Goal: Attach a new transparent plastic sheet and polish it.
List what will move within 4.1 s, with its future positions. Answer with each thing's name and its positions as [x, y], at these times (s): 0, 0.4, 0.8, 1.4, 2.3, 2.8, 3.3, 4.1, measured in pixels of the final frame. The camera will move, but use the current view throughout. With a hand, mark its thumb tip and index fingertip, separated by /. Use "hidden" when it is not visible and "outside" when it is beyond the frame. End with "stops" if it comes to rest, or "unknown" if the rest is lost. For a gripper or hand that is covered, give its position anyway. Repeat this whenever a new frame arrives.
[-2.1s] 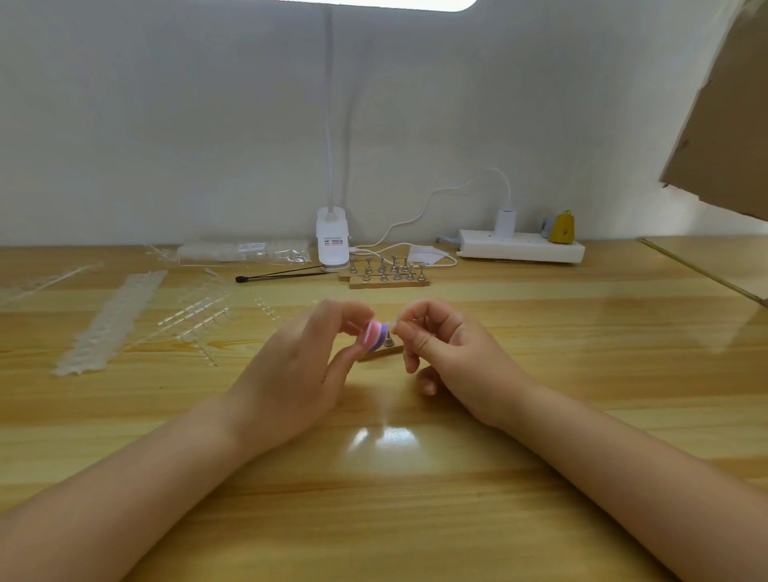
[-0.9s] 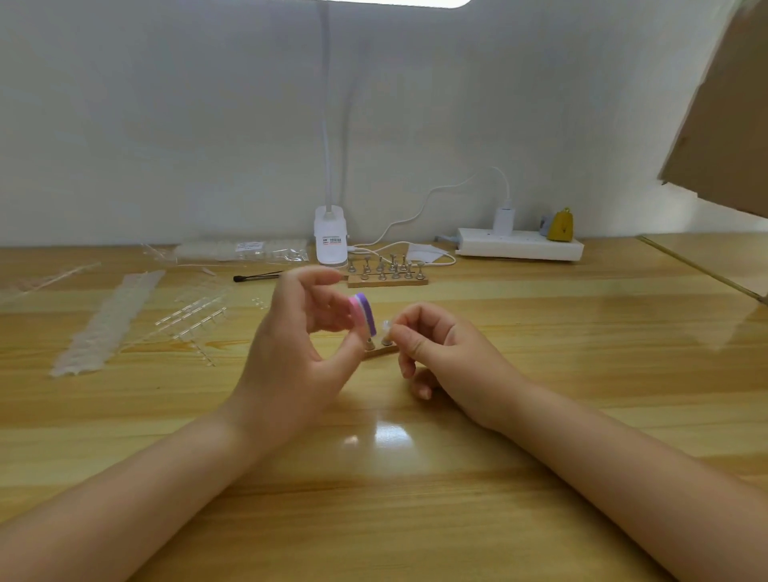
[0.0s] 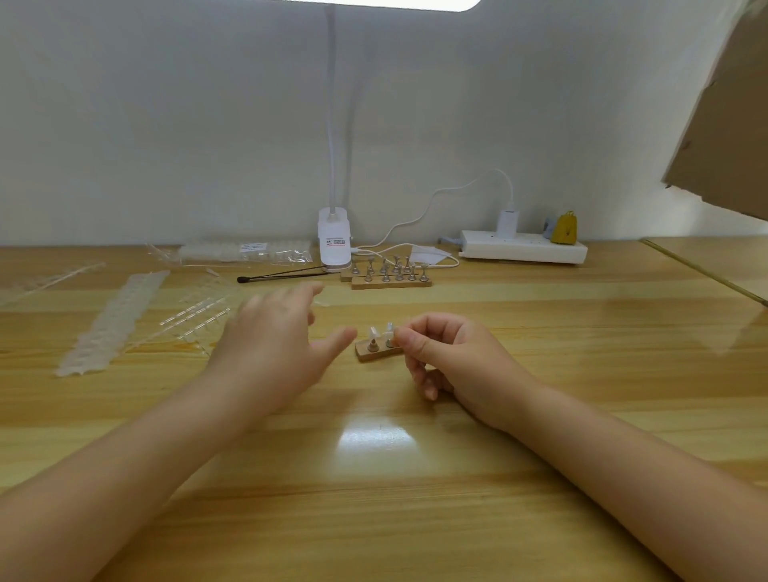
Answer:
metal nail holder peg: hidden hidden hidden [442, 328] [432, 304] [389, 339] stops
left hand: [354, 326]/[327, 278] [397, 351]/[409, 329] [392, 349]/[399, 327] [372, 357]/[374, 345] [383, 345]/[380, 335] [385, 344]/[388, 329] [388, 349]/[394, 329] [392, 350]/[393, 334]
right hand: [392, 337]/[392, 348] [391, 333]/[391, 354] [410, 304]/[411, 333] [445, 328]/[437, 320] [430, 310]/[426, 305] [391, 344]/[389, 340] stops

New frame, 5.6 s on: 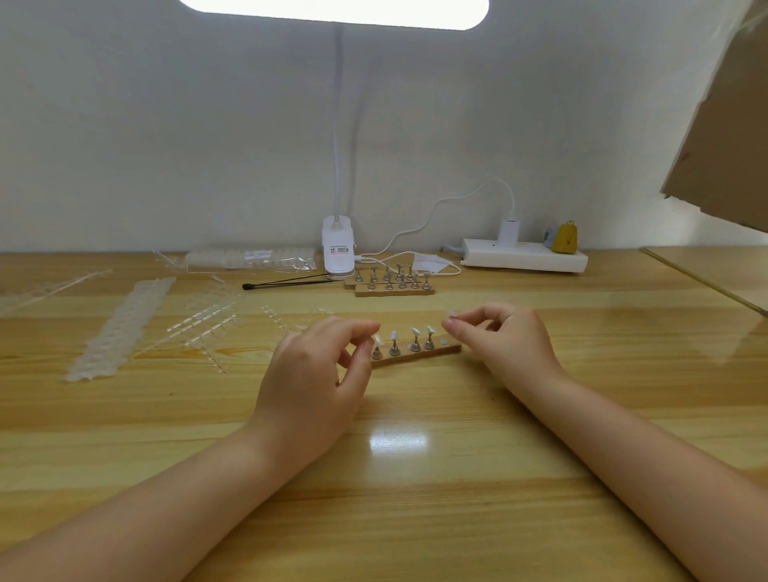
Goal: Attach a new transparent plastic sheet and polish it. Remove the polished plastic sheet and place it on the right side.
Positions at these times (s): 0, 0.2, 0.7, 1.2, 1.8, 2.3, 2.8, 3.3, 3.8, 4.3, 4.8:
wooden nail stand with metal pegs: [414, 354] [414, 354] [412, 364] [566, 271] [754, 298] [740, 285] [754, 290] outside stops
wooden nail stand with metal pegs: [395, 292] [395, 292] [395, 292] [395, 292] [395, 292] [395, 292] [395, 292] [395, 292] [395, 292] [402, 296] [405, 338]
clear plastic nail tip: [452, 314] [443, 328] [454, 346] hidden hidden hidden hidden hidden hidden hidden hidden
metal nail holder peg: [452, 319] [443, 337] [451, 356] hidden hidden hidden hidden hidden hidden hidden hidden
left hand: [373, 344]/[385, 323] [373, 348]/[386, 328] [372, 350]/[386, 334] [452, 337]/[456, 329] [523, 306]/[520, 320] [531, 305]/[528, 317] [531, 304]/[528, 315] [536, 315]/[526, 311] [377, 375]/[383, 382] [381, 375]/[386, 384] [338, 345]/[336, 335]
right hand: [444, 319]/[449, 324] [434, 333]/[444, 339] [445, 368]/[455, 360] [581, 295]/[605, 301] [748, 313]/outside [698, 301]/[720, 320] [707, 298]/[714, 287] [580, 294]/[581, 286] [435, 297]/[433, 274] [419, 299]/[429, 285] [441, 333]/[437, 322]

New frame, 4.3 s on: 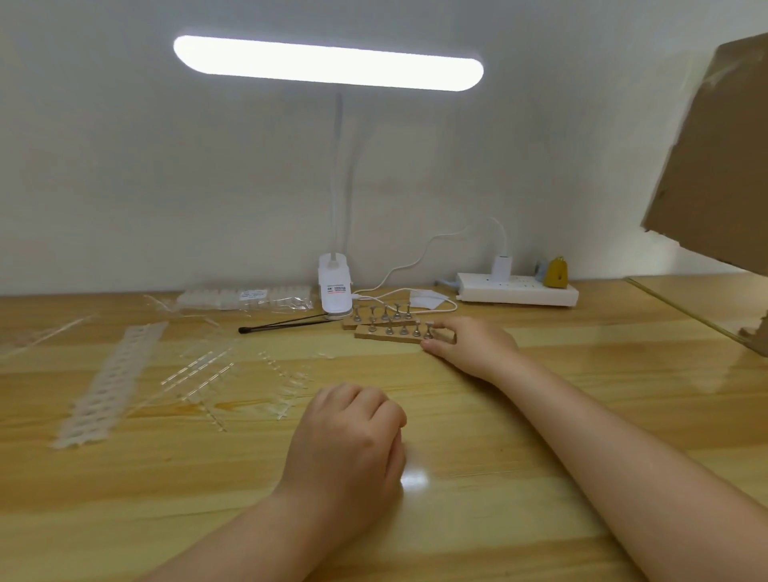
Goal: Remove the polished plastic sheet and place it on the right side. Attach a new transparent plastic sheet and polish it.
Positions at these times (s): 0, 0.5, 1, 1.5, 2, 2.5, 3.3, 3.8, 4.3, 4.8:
wooden nail stand with metal pegs: [402, 337] [408, 383] [406, 388] [401, 407] [388, 428] stops
clear strip of plastic nail tips: [289, 395] [292, 388] [296, 381] [327, 349] [371, 393] [358, 357] [379, 423] [376, 452] [383, 465] [282, 388]
metal nail holder peg: hidden [447, 369] [448, 371] [444, 378] hidden hidden hidden hidden [448, 399] [448, 399]
left hand: [390, 432]/[394, 438] [343, 398]/[339, 386] [300, 379]/[288, 376] [324, 363]/[321, 349] [351, 391]/[370, 377] [363, 384]/[346, 358] [392, 463]/[388, 463] [376, 408]/[374, 432] [382, 445]/[372, 470] [265, 368]/[263, 372]
right hand: [419, 338]/[427, 323] [443, 375]/[438, 362] [441, 369]/[441, 380] [433, 389]/[430, 370] [391, 393]/[387, 380] [389, 400]/[390, 408] [388, 395]/[389, 400] [379, 411]/[378, 413] [394, 433]/[403, 447] [437, 367]/[443, 386]

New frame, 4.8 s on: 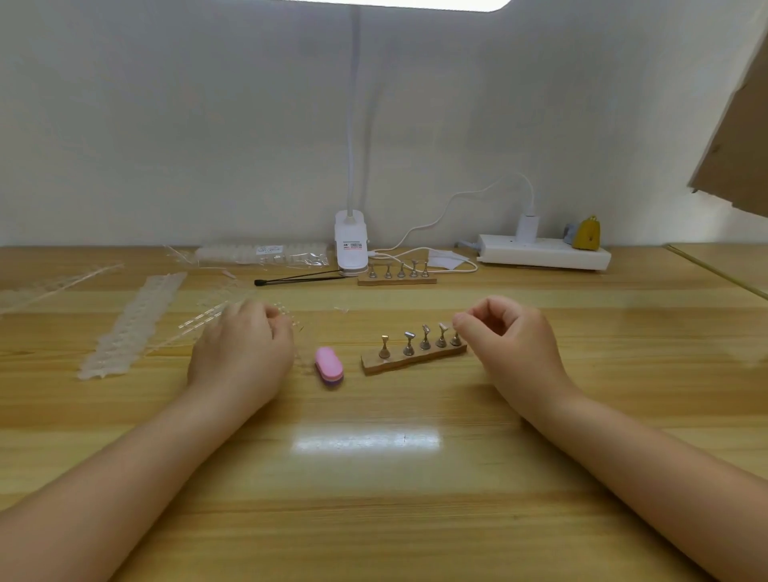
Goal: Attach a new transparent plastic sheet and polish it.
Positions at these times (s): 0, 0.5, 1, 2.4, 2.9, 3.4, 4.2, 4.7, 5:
pink and purple nail buffer: [329, 365] [325, 367] [322, 370] hidden [435, 378] [433, 374] [430, 368] [387, 337] [382, 335]
clear strip of plastic nail tips: [294, 336] hidden hidden hidden [260, 364] stops
clear plastic nail tip: hidden [444, 326] [445, 323] [407, 350] [410, 355] [412, 360] [410, 353] [409, 349] [411, 347]
left hand: [277, 315]/[276, 320] [365, 367]/[364, 385] [340, 353]/[318, 350] [361, 334]/[368, 330] [410, 366]/[430, 368] [379, 346]/[405, 340] [408, 359]/[426, 361] [362, 339]/[389, 336] [359, 333]/[385, 333]
right hand: [452, 318]/[457, 337] [445, 325]/[455, 347] [447, 320]/[452, 341] [411, 353]/[409, 359] [404, 358]/[408, 369] [410, 356]/[419, 365] [402, 348]/[405, 364] [406, 338]/[417, 355] [405, 334]/[416, 358]

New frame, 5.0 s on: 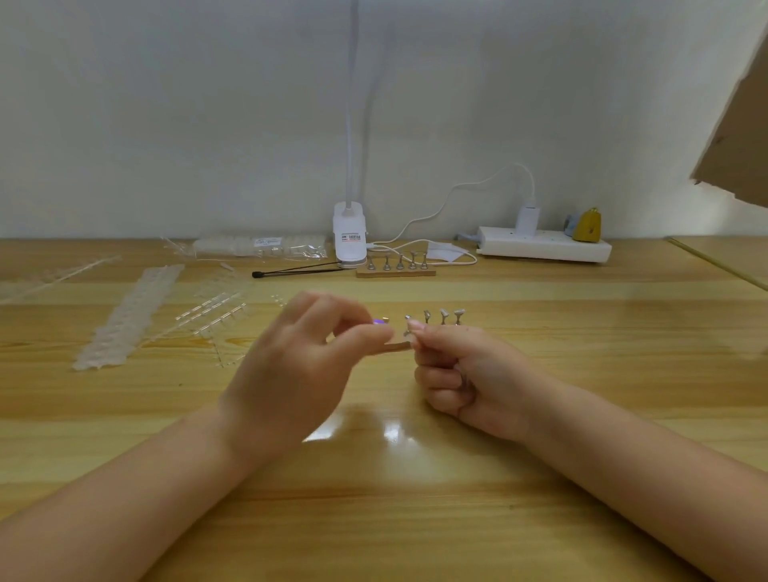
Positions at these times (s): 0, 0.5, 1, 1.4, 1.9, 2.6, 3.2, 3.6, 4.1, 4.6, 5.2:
pink and purple nail buffer: [379, 323] [435, 360] [423, 348] [414, 339] [412, 334] [391, 329] [416, 345] [379, 323] [435, 369] [343, 343] hidden
clear plastic nail tip: [409, 337] [409, 342] [408, 347] hidden hidden [413, 345] [412, 347] [412, 349] [408, 347] [404, 345] [386, 350]
left hand: [357, 323]/[383, 323] [409, 352]/[433, 352] [369, 332]/[392, 321] [389, 336]/[416, 335] [385, 337]/[413, 328] [373, 329]/[394, 326] [402, 348]/[422, 343] [370, 333]/[395, 327] [410, 357]/[435, 357] [371, 343]/[368, 308] [395, 363]/[392, 349]
right hand: [403, 325]/[414, 348] [399, 354]/[406, 363] [400, 332]/[410, 349] [396, 329]/[417, 351] [395, 336]/[411, 357] [402, 327]/[412, 351] [398, 334]/[399, 354] [401, 329]/[418, 359] [396, 328]/[407, 359] [404, 323]/[404, 352] [440, 307]/[454, 329]

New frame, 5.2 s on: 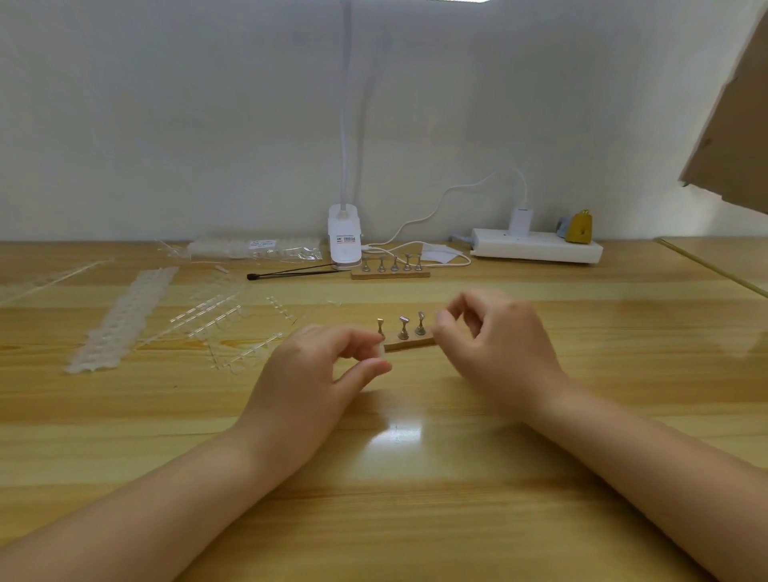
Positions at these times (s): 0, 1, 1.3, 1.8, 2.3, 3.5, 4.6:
wooden nail stand with metal pegs: [407, 343] [404, 347] [405, 346] [408, 347] [365, 351] stops
clear plastic nail tip: [380, 350] [364, 356] [369, 359] [361, 354] [380, 341] [386, 335] [457, 288]
metal nail holder peg: hidden [448, 323] [445, 324] [452, 302] [388, 343] [392, 341] [457, 298]
left hand: [389, 363]/[387, 350] [375, 355]/[371, 343] [378, 357]/[372, 344] [371, 350]/[363, 343] [393, 350]/[386, 327] [392, 340]/[386, 332] [385, 338]/[387, 359]
right hand: [434, 308]/[447, 330] [436, 331]/[448, 329] [438, 328]/[443, 328] [449, 310]/[441, 308] [394, 350]/[381, 341] [398, 343]/[391, 337] [451, 302]/[449, 301]

